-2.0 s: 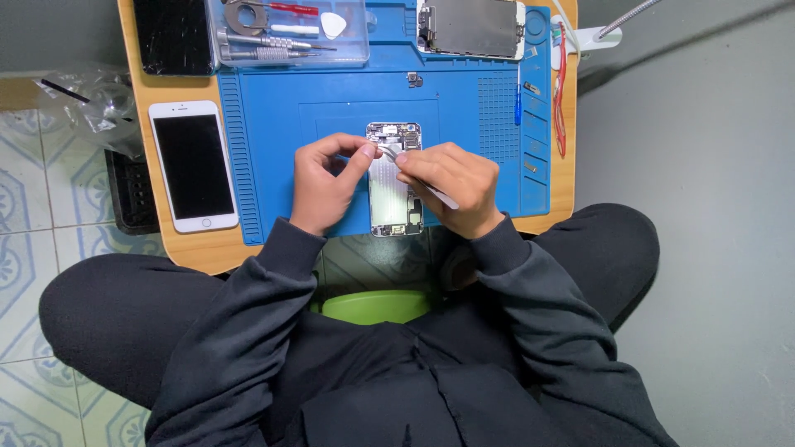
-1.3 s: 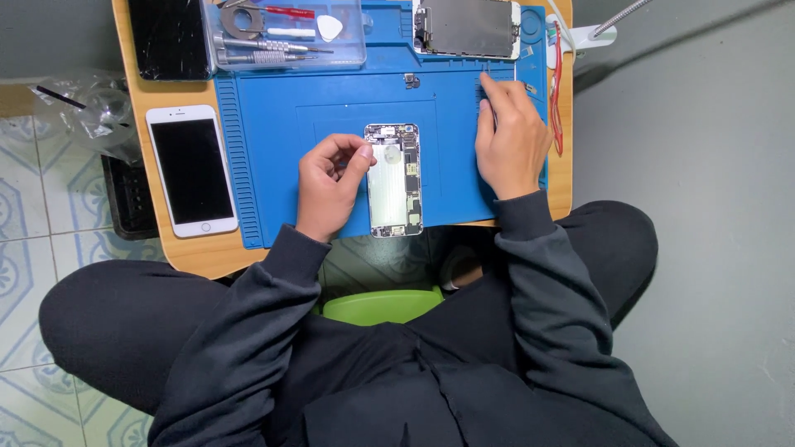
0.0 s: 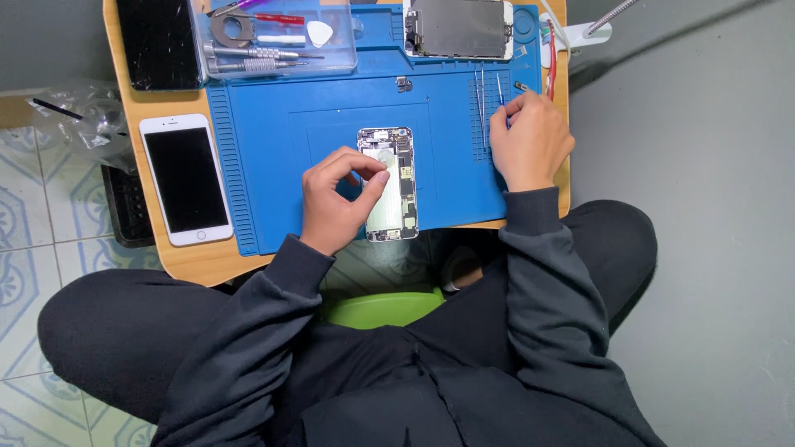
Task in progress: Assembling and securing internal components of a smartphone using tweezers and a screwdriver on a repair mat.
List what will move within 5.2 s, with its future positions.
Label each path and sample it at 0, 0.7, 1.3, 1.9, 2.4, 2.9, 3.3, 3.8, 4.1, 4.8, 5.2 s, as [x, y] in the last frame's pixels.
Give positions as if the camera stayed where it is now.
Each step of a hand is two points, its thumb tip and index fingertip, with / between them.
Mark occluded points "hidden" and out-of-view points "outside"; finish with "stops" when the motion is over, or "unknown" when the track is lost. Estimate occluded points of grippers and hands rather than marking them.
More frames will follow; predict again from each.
blue-handled precision screwdriver: [503, 104] [448, 122] [397, 163] [394, 163] [391, 158] [371, 136] [366, 134] [360, 138] [357, 138] [347, 133] [334, 136]
left hand: [387, 170]/[385, 171] [385, 168]/[381, 168] [388, 174]/[390, 170] [389, 174]/[391, 170] [390, 175]/[383, 148] [365, 167]/[372, 142] stops
right hand: [505, 111]/[511, 119] [452, 118]/[451, 118] [422, 159]/[417, 162] [422, 157]/[417, 159] [421, 152]/[415, 155] [397, 127]/[394, 132] [388, 129]/[388, 133] [386, 131]/[387, 134] [385, 132]/[387, 135] [378, 127]/[385, 93] [387, 119]/[380, 96]

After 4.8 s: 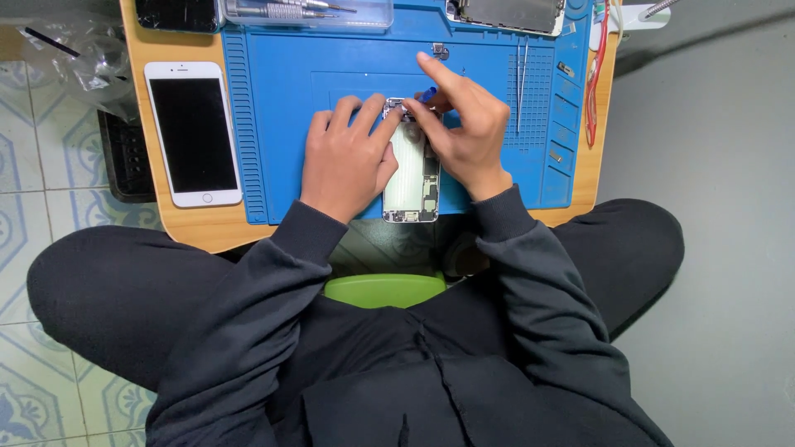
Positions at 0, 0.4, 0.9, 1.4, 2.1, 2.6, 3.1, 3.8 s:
blue-handled precision screwdriver: [425, 97] [421, 98] [459, 84] [473, 79] [434, 91] [431, 90] [431, 91] [424, 94]
right hand: [408, 98]/[424, 60] [421, 90]/[418, 62] [450, 85]/[479, 49] [458, 80]/[487, 51] [421, 98]/[454, 68] [419, 100]/[448, 69] [418, 102]/[445, 72] [417, 99]/[427, 83]

